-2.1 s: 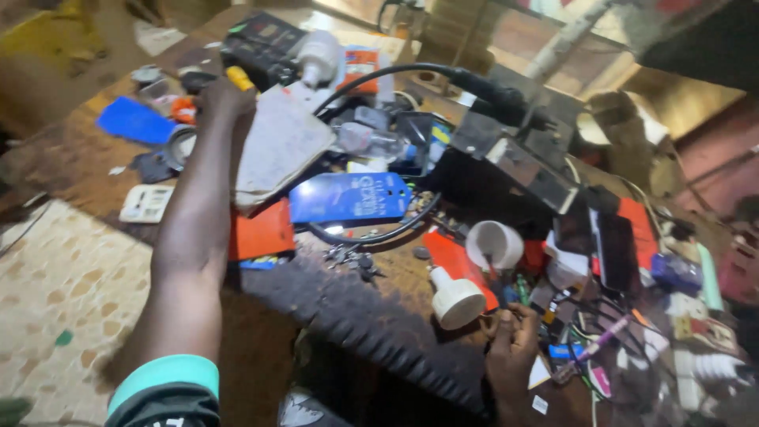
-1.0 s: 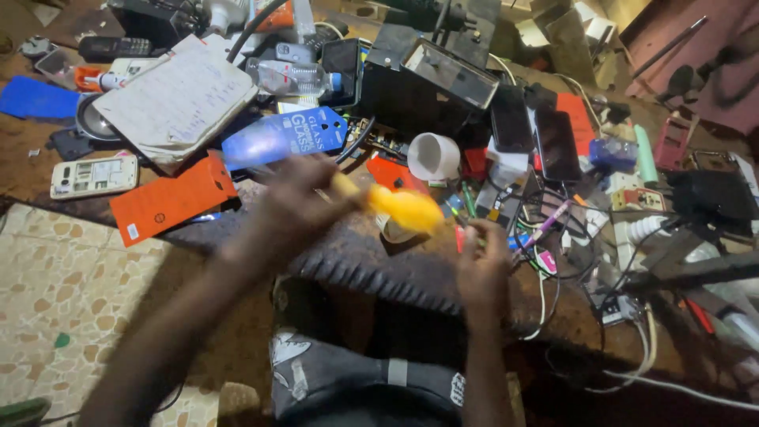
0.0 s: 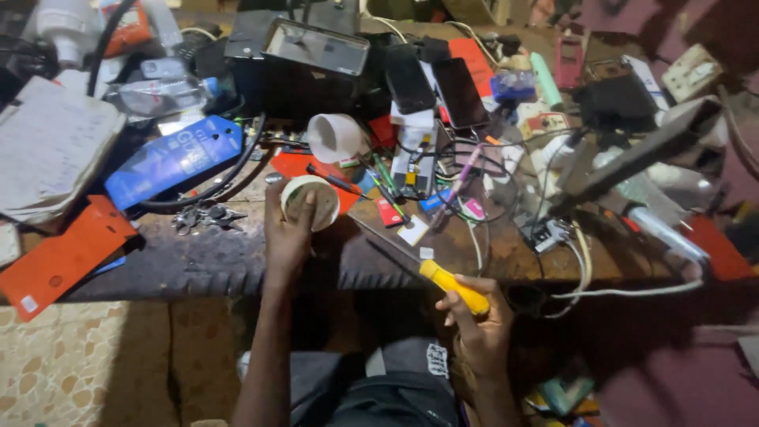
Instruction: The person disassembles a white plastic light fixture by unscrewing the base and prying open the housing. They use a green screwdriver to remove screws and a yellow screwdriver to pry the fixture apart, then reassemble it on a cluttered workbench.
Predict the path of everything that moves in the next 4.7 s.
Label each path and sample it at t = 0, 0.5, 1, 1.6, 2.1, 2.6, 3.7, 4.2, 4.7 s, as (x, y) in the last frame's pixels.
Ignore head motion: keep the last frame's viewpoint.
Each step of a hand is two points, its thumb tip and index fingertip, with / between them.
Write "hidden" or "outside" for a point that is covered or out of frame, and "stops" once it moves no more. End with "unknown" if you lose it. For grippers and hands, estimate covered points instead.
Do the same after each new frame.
yellow-handled screwdriver: (429, 269) (397, 266) (397, 254) (397, 253) (398, 253) (389, 216) (365, 195) stops
white ribbed light bulb housing: (308, 202) (304, 198) (307, 196) (307, 197) (307, 197) (290, 179) (262, 170) stops
round LED plate: (312, 206) (307, 204) (310, 203) (311, 203) (311, 204) (299, 185) (267, 174) stops
left hand: (311, 198)/(294, 181) (309, 200)/(287, 184) (309, 199)/(288, 183) (309, 199)/(290, 183) (311, 201)/(290, 183) (305, 190)/(280, 162) (275, 172)/(249, 150) (268, 169)/(239, 151) (273, 171)/(248, 150)
right hand: (454, 292)/(459, 280) (424, 289)/(433, 279) (419, 278)/(428, 267) (418, 277)/(428, 266) (420, 276)/(430, 266) (412, 226)/(415, 224) (400, 200)/(416, 185) (400, 195)/(400, 201) (399, 202)/(405, 189)

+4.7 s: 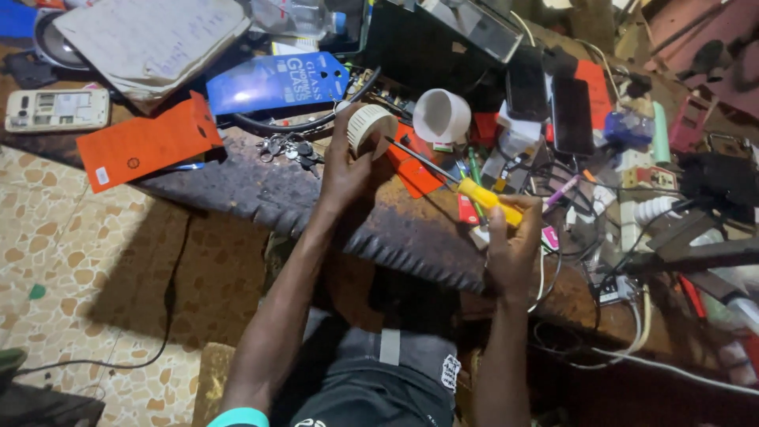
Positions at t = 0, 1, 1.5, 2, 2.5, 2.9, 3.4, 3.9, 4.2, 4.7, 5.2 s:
yellow-handled screwdriver: (466, 186) (465, 203) (468, 204) (463, 204) (461, 205) (465, 208) (453, 208) (476, 216) (484, 213) (438, 213) (491, 227)
white ribbed light bulb housing: (371, 129) (378, 138) (379, 139) (374, 139) (370, 139) (366, 140) (372, 154) (369, 152) (352, 149) (370, 154) (376, 157)
round LED plate: (377, 135) (385, 145) (386, 145) (382, 146) (378, 146) (373, 146) (378, 162) (373, 157) (352, 151) (370, 156) (378, 161)
left hand: (386, 135)/(369, 105) (394, 161)/(377, 112) (386, 165)/(377, 115) (387, 143)/(371, 114) (396, 151)/(379, 114) (377, 157)/(361, 115) (380, 170)/(367, 130) (375, 167)/(361, 129) (363, 149)/(347, 126) (378, 162)/(371, 139) (383, 163)/(369, 127)
right hand: (498, 210)/(507, 200) (515, 215)/(497, 211) (501, 219)/(502, 214) (493, 218)/(495, 213) (480, 220)/(494, 214) (487, 225)/(506, 222) (472, 224)/(492, 219) (507, 234)/(525, 234) (510, 232)/(527, 234) (461, 230)/(476, 230) (518, 249)/(535, 252)

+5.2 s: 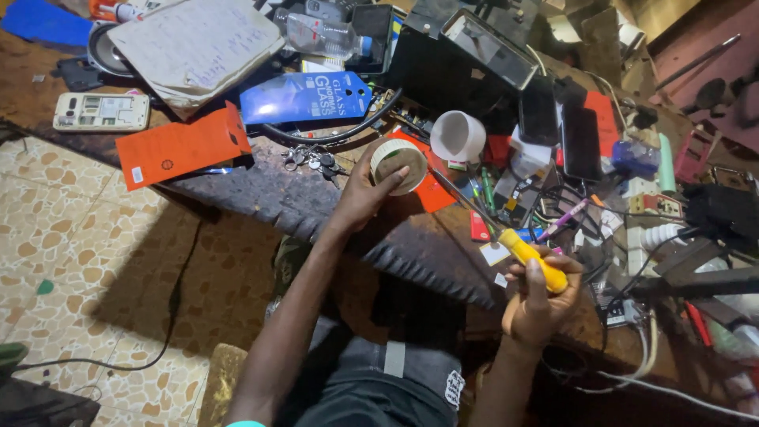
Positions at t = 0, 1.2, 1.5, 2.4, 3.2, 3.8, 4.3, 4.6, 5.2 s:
yellow-handled screwdriver: (506, 237) (465, 234) (467, 234) (464, 236) (471, 233) (467, 237) (467, 237) (468, 240) (474, 235)
right hand: (532, 260)/(549, 263) (491, 257)/(508, 261) (493, 258)/(509, 261) (484, 264)/(491, 256) (497, 266)/(503, 266) (494, 265)/(498, 262) (490, 275)/(517, 248) (499, 274)/(519, 242) (503, 271)/(510, 258)

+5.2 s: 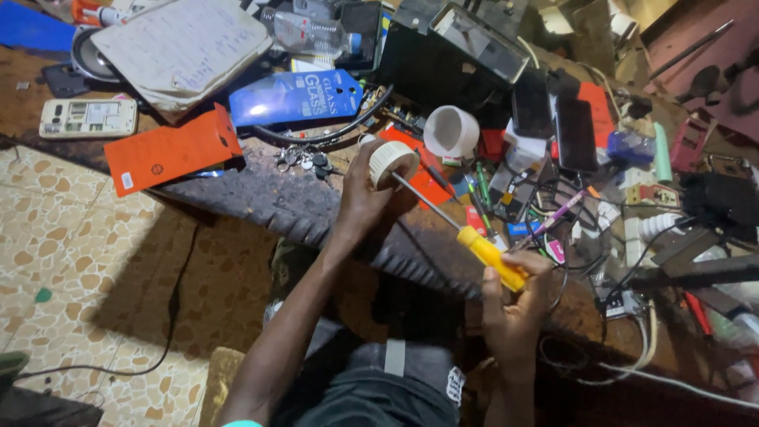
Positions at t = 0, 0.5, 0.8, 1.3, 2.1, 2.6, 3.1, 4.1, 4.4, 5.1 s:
yellow-handled screwdriver: (467, 236) (465, 237) (465, 235) (469, 236) (468, 229) (458, 225) (456, 222) (463, 255) (476, 244) (465, 200)
round LED plate: (398, 171) (396, 172) (396, 168) (396, 172) (380, 176) (390, 178) (387, 174) (390, 174) (391, 177) (384, 174)
left hand: (400, 176)/(387, 143) (394, 179)/(388, 144) (398, 176)/(390, 146) (402, 173)/(389, 146) (389, 173)/(380, 140) (398, 170)/(387, 142) (395, 168)/(384, 139) (382, 160)/(385, 144) (382, 159)/(385, 145) (356, 153)/(381, 145)
right hand: (498, 271)/(505, 258) (504, 271)/(511, 254) (497, 265)/(511, 248) (497, 262)/(501, 254) (493, 253)/(503, 243) (482, 248)/(491, 238) (477, 244)/(485, 236) (491, 285)/(499, 278) (502, 277)/(511, 270) (481, 221)/(492, 221)

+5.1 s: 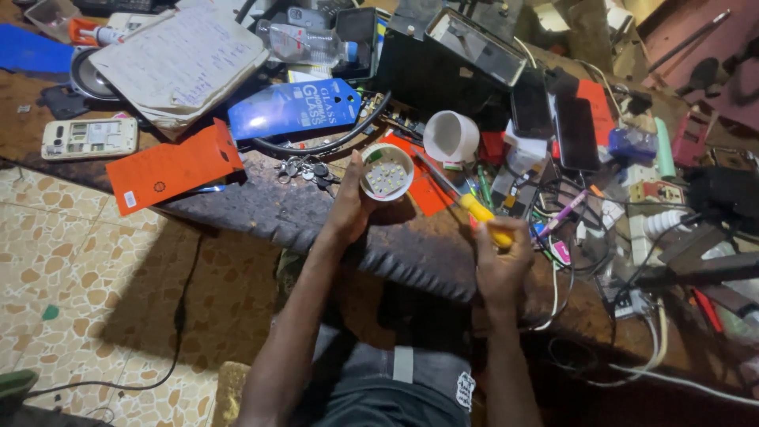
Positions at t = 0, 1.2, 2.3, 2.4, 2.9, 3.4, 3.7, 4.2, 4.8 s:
yellow-handled screwdriver: (467, 202) (457, 189) (449, 183) (451, 183) (491, 221) (495, 251) (461, 272) (452, 261) (457, 259)
round LED plate: (385, 178) (399, 178) (400, 199) (403, 197) (401, 192) (407, 197) (404, 200) (402, 208) (403, 210)
left hand: (357, 158)/(382, 149) (377, 158)/(390, 144) (404, 194)/(378, 146) (405, 191)/(378, 146) (397, 181)/(370, 144) (402, 187)/(380, 151) (407, 178)/(389, 159) (403, 178)/(388, 157) (406, 182)/(396, 158)
right hand: (484, 223)/(495, 222) (386, 192)/(416, 161) (457, 216)/(475, 193) (467, 221)/(481, 198) (534, 244)/(538, 231) (510, 299)/(509, 259) (473, 289)/(476, 273) (461, 279)/(461, 264) (461, 276)/(466, 263)

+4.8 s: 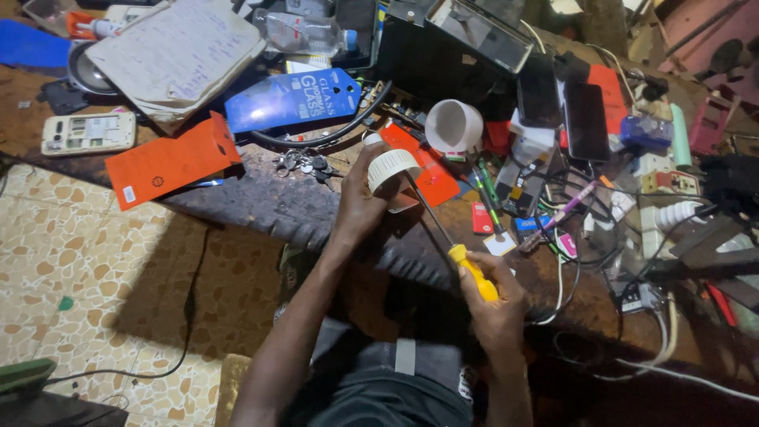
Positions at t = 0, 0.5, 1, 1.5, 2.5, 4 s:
yellow-handled screwdriver: (458, 254) (460, 239) (467, 225) stops
left hand: (404, 175)/(395, 151) (411, 171)/(392, 141) (399, 167)/(384, 138) stops
right hand: (462, 271)/(467, 257) (488, 254)/(503, 241) (500, 244)/(496, 244) (489, 249)/(499, 239) (497, 252)/(505, 252) (493, 257)/(501, 248)

